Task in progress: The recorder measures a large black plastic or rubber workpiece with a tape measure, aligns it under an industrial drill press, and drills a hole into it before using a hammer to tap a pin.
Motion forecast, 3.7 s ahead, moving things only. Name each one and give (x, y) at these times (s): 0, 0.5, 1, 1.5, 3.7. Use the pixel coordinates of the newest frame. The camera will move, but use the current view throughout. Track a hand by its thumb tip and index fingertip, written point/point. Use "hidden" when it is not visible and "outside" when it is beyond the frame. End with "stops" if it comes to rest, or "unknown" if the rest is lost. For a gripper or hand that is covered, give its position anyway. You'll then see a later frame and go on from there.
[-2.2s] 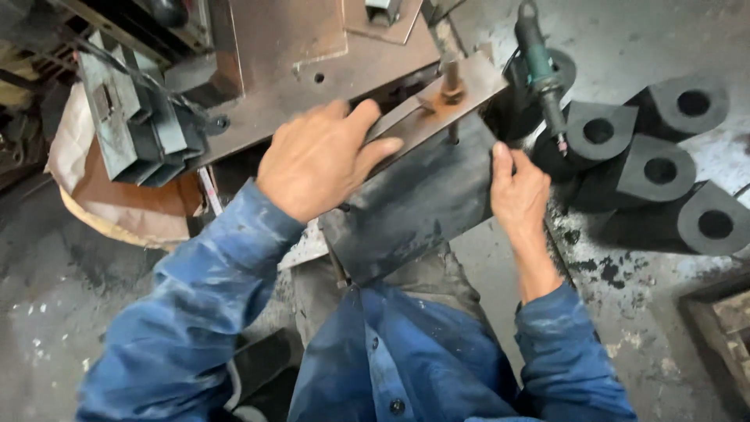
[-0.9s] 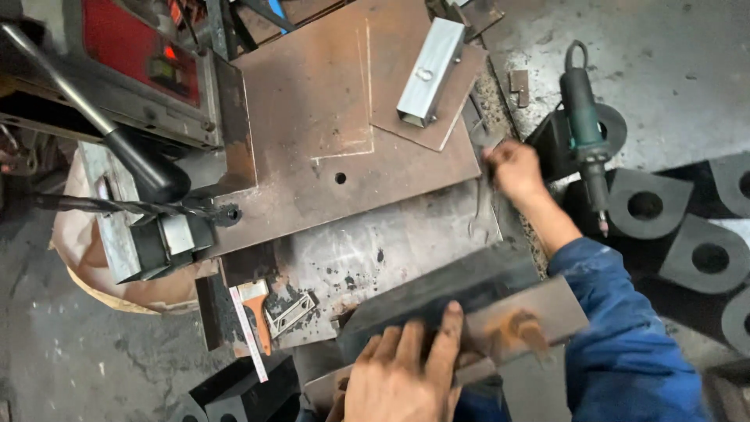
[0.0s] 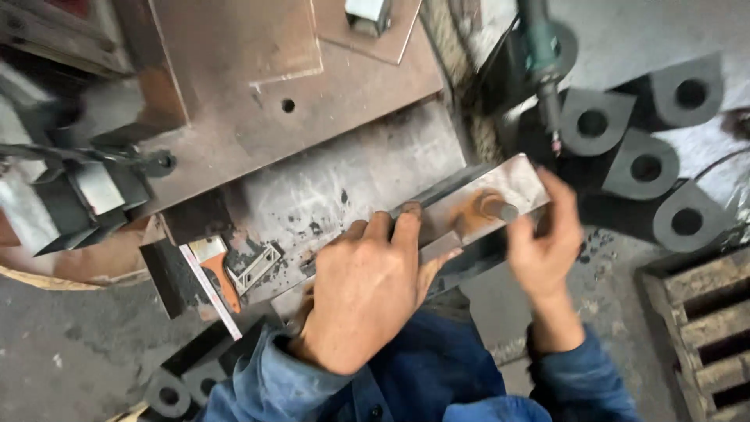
black rubber block with drilled holes: (451, 229) (438, 277) (452, 269) (456, 276) (445, 268)
rusty metal jig with handle and two pins: (422, 234) (416, 275) (449, 273) (426, 272) hidden
left hand: (453, 251)/(410, 208) (418, 314)/(419, 236) (436, 319)/(454, 247) (408, 309)/(416, 236) (448, 235)/(424, 241)
right hand: (509, 208)/(526, 183) (363, 249)/(366, 226) (386, 241)/(398, 227) (396, 291)/(397, 271) unknown

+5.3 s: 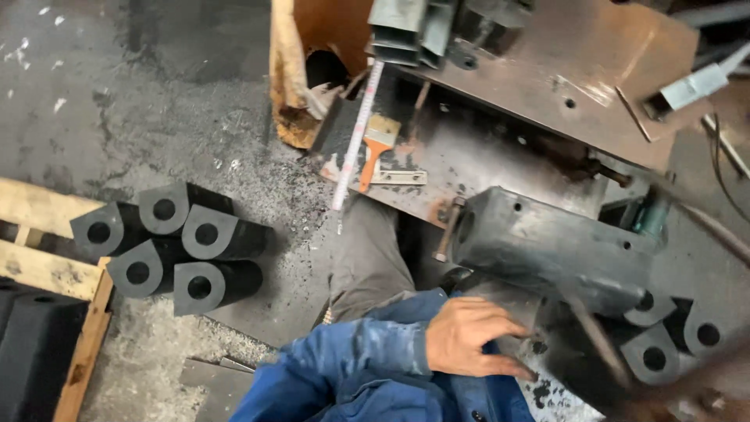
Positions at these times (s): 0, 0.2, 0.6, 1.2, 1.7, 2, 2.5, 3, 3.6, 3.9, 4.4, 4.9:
black rubber block with drilled holes: (551, 249) (551, 249) (551, 249) (551, 249) (551, 249) (547, 256) (564, 248) (551, 219) (515, 180) (509, 170) stops
rusty metal jig with handle and two pins: (691, 369) (492, 245) (356, 162) (345, 150) (351, 139) stops
left hand: (518, 379)/(521, 330) (426, 341)/(427, 304) (338, 233)/(339, 222) (324, 195)/(331, 201) (311, 185)/(305, 188) (452, 262)/(437, 224) (509, 203)/(505, 181) (500, 168)/(495, 150) (512, 162)/(521, 135) (507, 148)/(517, 121) (515, 134)/(514, 111) (500, 130)/(497, 104)
right hand: (691, 360)/(663, 375) (533, 248)/(518, 275) (356, 134)/(349, 159) (340, 125)/(340, 138) (359, 155)/(363, 140) (605, 264)/(628, 259) (634, 301)/(615, 291) (621, 261)/(599, 254) (600, 173)/(583, 168) (583, 165)/(576, 166) (577, 170)/(578, 174) (576, 183)/(573, 187)

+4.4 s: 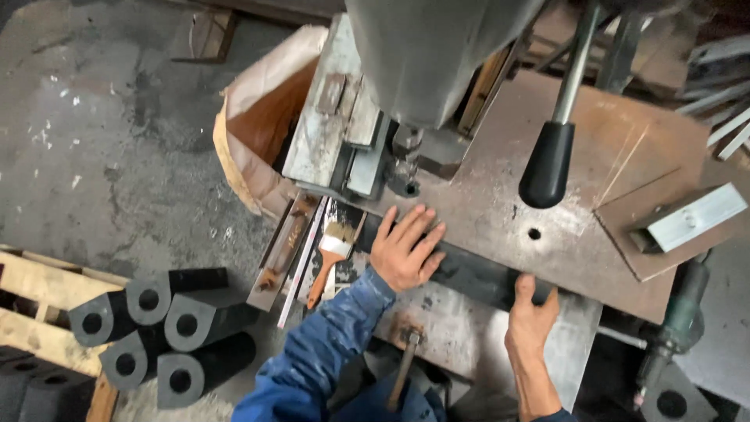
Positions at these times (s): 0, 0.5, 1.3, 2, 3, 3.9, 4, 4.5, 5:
black rubber block with drilled holes: (463, 267) (463, 262) (461, 251) (452, 251) (455, 254) (451, 248) stops
long-handled steel hammer: hidden hidden hidden hidden hidden (532, 289) (516, 297) (529, 194) (460, 204)
left hand: (439, 251)/(437, 225) (425, 242)/(418, 216) (397, 241)/(363, 206) (467, 270)/(466, 232) (464, 260)/(464, 227) (466, 253)/(467, 223) (466, 252)/(468, 222) (463, 247)/(466, 216) (460, 251)/(462, 220)
right hand: (523, 277)/(532, 272) (531, 280)/(534, 276) (548, 258)/(539, 255) (526, 275)/(528, 278) (609, 163)/(721, 108) (473, 394)/(516, 411) (478, 380)/(511, 390) (502, 261)/(519, 225) (614, 122)/(650, 61)

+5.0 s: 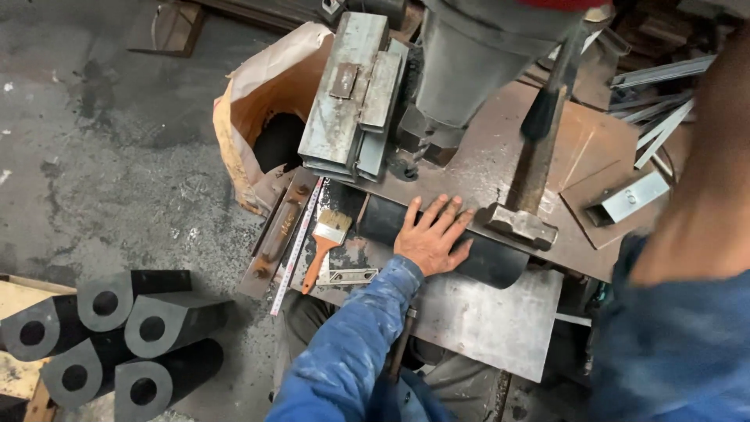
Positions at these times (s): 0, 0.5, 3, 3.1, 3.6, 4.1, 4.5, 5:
drill press feed handle with black grips: (545, 103) (551, 112) (552, 76) (555, 73) (580, 96) (602, 117) (586, 138) (566, 138)
right hand: (674, 106)/(690, 61) (536, 145)/(563, 113) (641, 96)/(629, 66) (642, 103)/(628, 67) (623, 147)/(585, 120) (586, 155)/(603, 132) (551, 191)/(599, 170) (475, 327)/(473, 317)

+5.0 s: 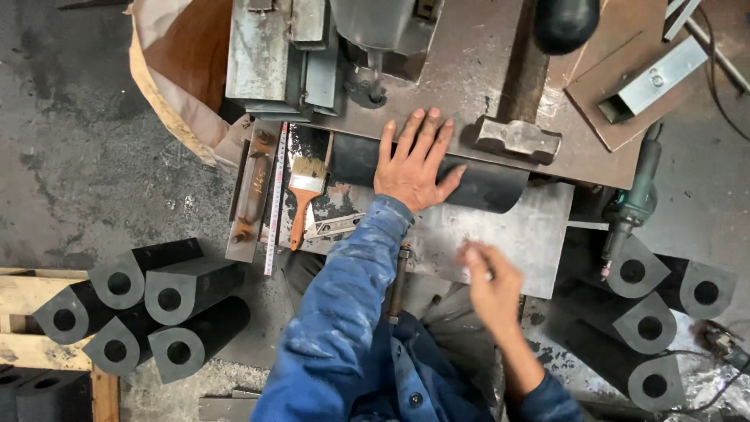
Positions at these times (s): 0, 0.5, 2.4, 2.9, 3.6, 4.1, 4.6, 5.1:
black rubber block with drilled holes: (429, 173) (432, 172) (429, 159) (427, 159) (417, 161) (413, 159) (414, 161) (420, 163)
left hand: (460, 168)/(449, 122) (463, 166)/(452, 119) (463, 150)/(449, 111) (462, 150)/(449, 111) (464, 156)/(451, 119) (463, 164)/(455, 123) (456, 168)/(447, 119) (449, 168)/(445, 120)
right hand: (472, 254)/(470, 244) (607, 179)/(613, 162) unknown

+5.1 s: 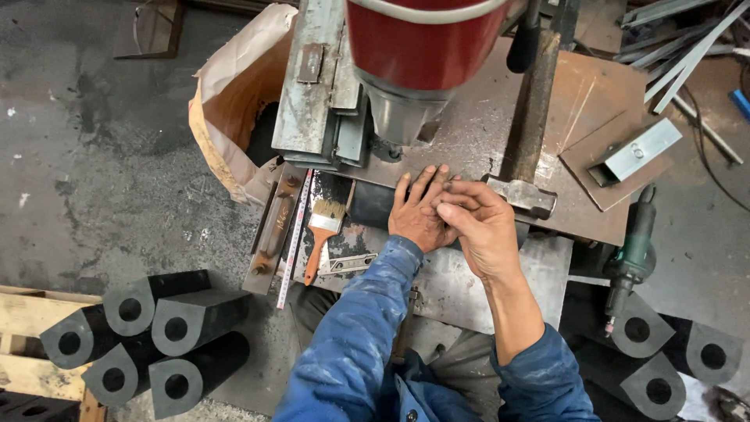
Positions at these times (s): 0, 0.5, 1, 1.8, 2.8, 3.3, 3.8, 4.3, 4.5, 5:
drill press feed handle with black grips: (525, 41) (525, 41) (525, 41) (525, 41) (525, 41) (525, 41) (536, 36) (546, 31) (538, 56) (539, 76)
left hand: (460, 220)/(458, 178) (462, 230)/(457, 174) (460, 229)/(457, 173) (466, 209)/(460, 173) (469, 205)/(461, 170) stops
right hand: (448, 208)/(452, 189) (448, 206)/(450, 188) (447, 206)/(447, 192) (437, 237)/(431, 229) (429, 253)/(426, 251) unknown

